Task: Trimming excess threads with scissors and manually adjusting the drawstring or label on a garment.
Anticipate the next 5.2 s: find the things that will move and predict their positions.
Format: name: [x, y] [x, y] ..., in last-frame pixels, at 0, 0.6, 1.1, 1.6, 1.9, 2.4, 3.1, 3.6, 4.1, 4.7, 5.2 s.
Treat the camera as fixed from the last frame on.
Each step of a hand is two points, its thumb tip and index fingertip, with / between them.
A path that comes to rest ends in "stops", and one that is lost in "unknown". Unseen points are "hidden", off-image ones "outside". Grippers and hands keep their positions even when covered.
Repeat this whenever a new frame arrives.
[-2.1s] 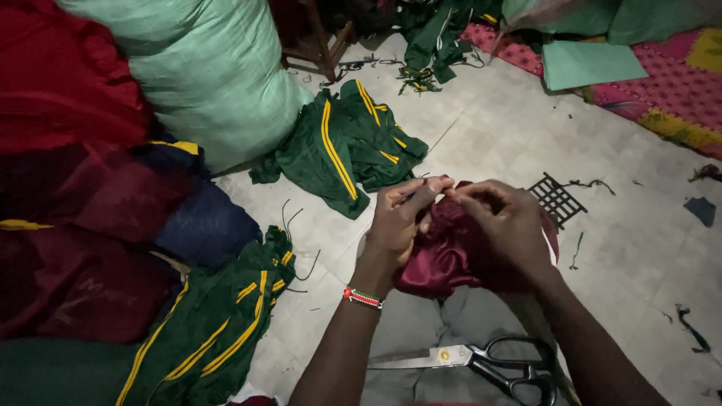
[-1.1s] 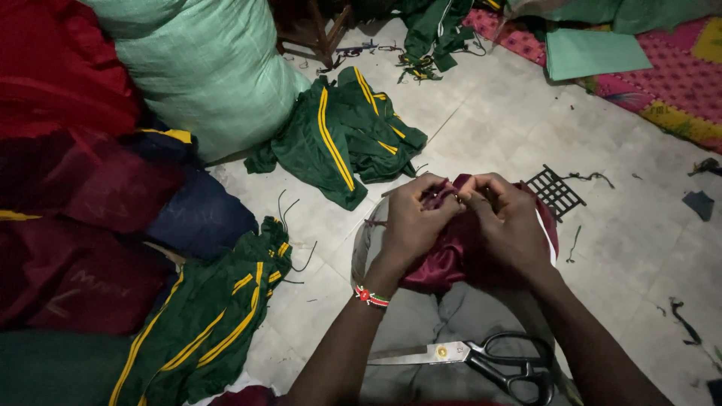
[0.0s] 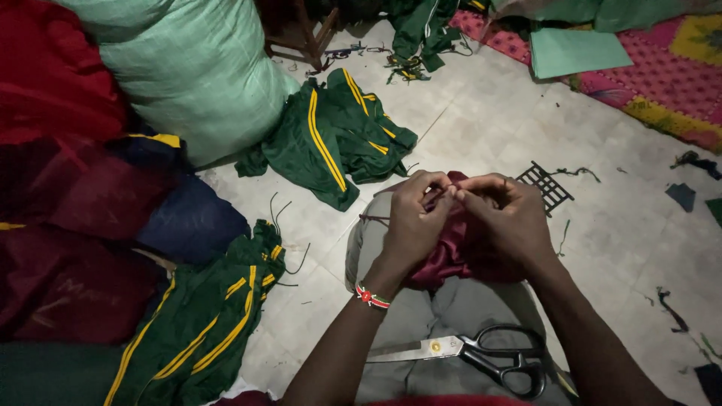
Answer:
maroon garment with white stripes: [463, 240] [465, 237] [468, 238] [466, 234] [471, 221] [467, 220] [464, 223] [459, 224] [465, 222] [459, 221] [465, 218]
left hand: [458, 189]/[455, 188] [459, 186]/[456, 190] [463, 201]/[462, 198] [442, 188]/[444, 210] [438, 167]/[422, 195] [432, 164]/[414, 186] [414, 166]/[402, 178] [424, 162]/[410, 178] [395, 163]/[405, 165] [416, 155]/[405, 170] [404, 153]/[405, 158]
right hand: [460, 201]/[459, 191] [465, 195]/[466, 185] [475, 186]/[474, 187] [464, 207]/[465, 208] [453, 214]/[449, 236] [452, 207]/[443, 223] [443, 226]/[441, 247] [431, 196]/[432, 216] [419, 204]/[425, 219] [424, 181]/[433, 208] [419, 207]/[423, 227]

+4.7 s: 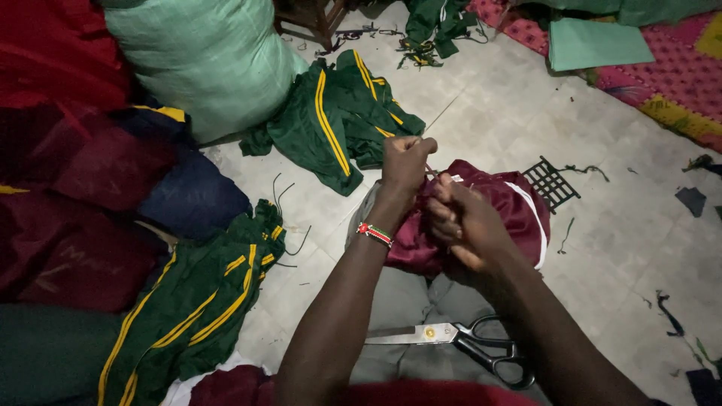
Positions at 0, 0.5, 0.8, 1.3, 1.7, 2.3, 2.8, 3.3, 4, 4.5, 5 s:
maroon garment with white stripes: [474, 214] [479, 213] [458, 214] [460, 213] [475, 218] [485, 223] [471, 221] stops
left hand: [434, 146]/[422, 161] [421, 145]/[422, 150] [400, 141]/[401, 151] [384, 130]/[402, 152] [467, 175]/[466, 159] [483, 186]/[485, 185] [474, 183]/[468, 173] [471, 196]/[470, 181] [473, 202]/[470, 189] [463, 204]/[462, 193] [465, 203]/[464, 196]
right hand: [442, 172]/[449, 200] [435, 198]/[437, 218] [447, 194]/[436, 195] [439, 211]/[436, 206] [490, 182]/[496, 173] [511, 166]/[515, 165] [466, 202]/[474, 190] [476, 190]/[475, 186] [470, 194]/[470, 193] [471, 185]/[465, 185] [467, 192]/[462, 191]

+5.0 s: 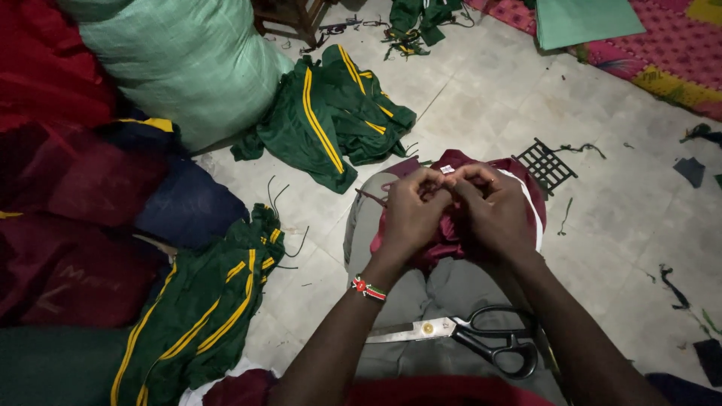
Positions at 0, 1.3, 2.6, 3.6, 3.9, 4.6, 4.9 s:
maroon garment with white stripes: [457, 214] [457, 205] [458, 200] [458, 206] [466, 197] [456, 202] [473, 202]
left hand: [452, 195]/[450, 187] [439, 190]/[439, 186] [441, 188]/[440, 189] [438, 194]/[444, 197] [423, 172]/[422, 200] [387, 158]/[377, 160] [393, 162]/[418, 166]
right hand: [453, 184]/[447, 184] [446, 184]/[445, 192] [450, 191]/[451, 184] [470, 219]/[451, 195] [422, 213]/[440, 231] [440, 205]/[432, 216] [425, 196]/[418, 214]

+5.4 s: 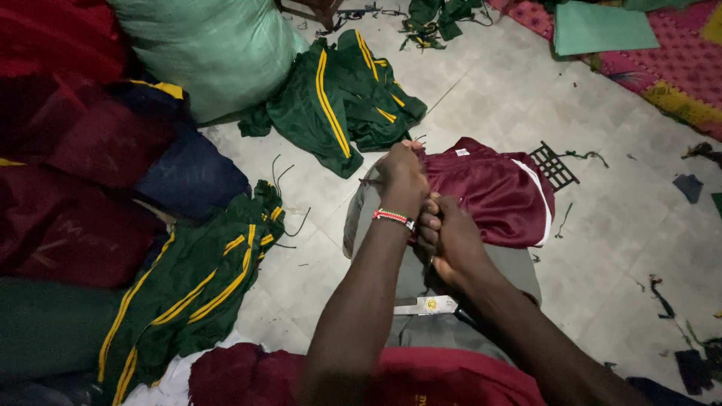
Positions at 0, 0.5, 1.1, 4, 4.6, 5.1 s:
maroon garment with white stripes: [485, 192] [488, 192] [476, 189] outside outside outside
thin threading tool with dark cord: hidden hidden hidden hidden [443, 174] [447, 212]
left hand: [410, 144]/[415, 144] [438, 122]/[455, 131] [407, 125]/[404, 143] [402, 142]/[409, 138] [419, 194]/[429, 191] [435, 198]/[436, 194]
right hand: [431, 195]/[435, 210] [473, 168]/[447, 200] [436, 199]/[433, 223] outside [442, 183]/[430, 195] [462, 186]/[455, 165]

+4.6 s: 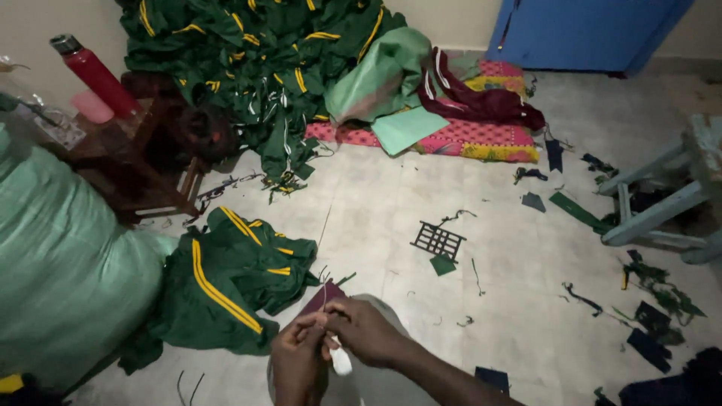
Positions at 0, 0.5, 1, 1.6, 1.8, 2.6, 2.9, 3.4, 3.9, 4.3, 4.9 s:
thin threading tool with dark cord: [326, 302] [346, 334] [342, 309] [339, 305] [339, 305] [345, 311] [345, 312] [344, 311] [347, 312] [350, 311] [343, 311]
left hand: [319, 326]/[326, 318] [332, 326]/[330, 322] [330, 302]/[325, 302] [337, 304]/[335, 301] [339, 304]/[337, 301] [345, 309]/[340, 308] [347, 311]/[342, 309] [344, 308]/[343, 305] [344, 309]/[345, 306] [347, 307]/[348, 304] [341, 306]/[343, 306]
right hand: [324, 318]/[323, 330] [341, 309]/[328, 295] [343, 304]/[342, 299] [345, 297]/[343, 296] [341, 301]/[338, 296] [345, 305]/[343, 308] [348, 307]/[346, 311] [346, 304]/[341, 301] [349, 302]/[348, 307] [349, 300]/[348, 306] [344, 305]/[341, 299]

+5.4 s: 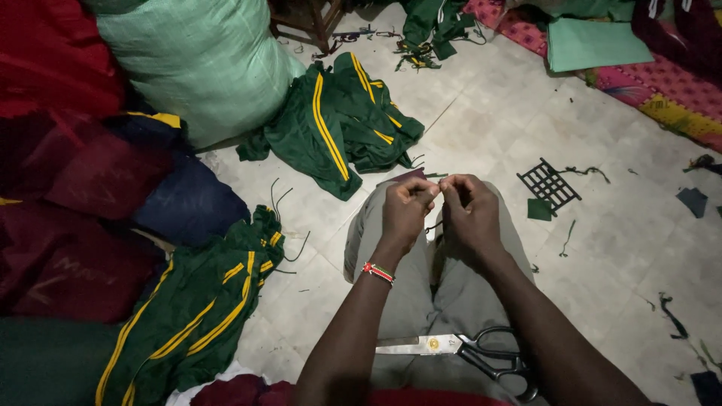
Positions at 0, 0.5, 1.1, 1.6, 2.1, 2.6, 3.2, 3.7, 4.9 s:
thin threading tool with dark cord: [438, 191] [442, 194] [438, 192] [437, 193] [441, 195] [446, 203] [446, 200] [446, 200] [443, 186]
left hand: [439, 189]/[440, 189] [441, 190]/[444, 189] [438, 189]/[439, 191] [436, 189]/[440, 189] [442, 194]/[443, 194] [446, 208]/[448, 211] [444, 207]/[447, 210] [443, 204]/[448, 207] [421, 199]/[434, 186]
right hand: [445, 186]/[443, 186] [449, 185]/[444, 187] [445, 184]/[441, 189] [442, 184]/[440, 184] [447, 186]/[445, 178] [456, 210]/[449, 189] [457, 208]/[446, 184] [456, 214]/[456, 189] [474, 191]/[462, 179]

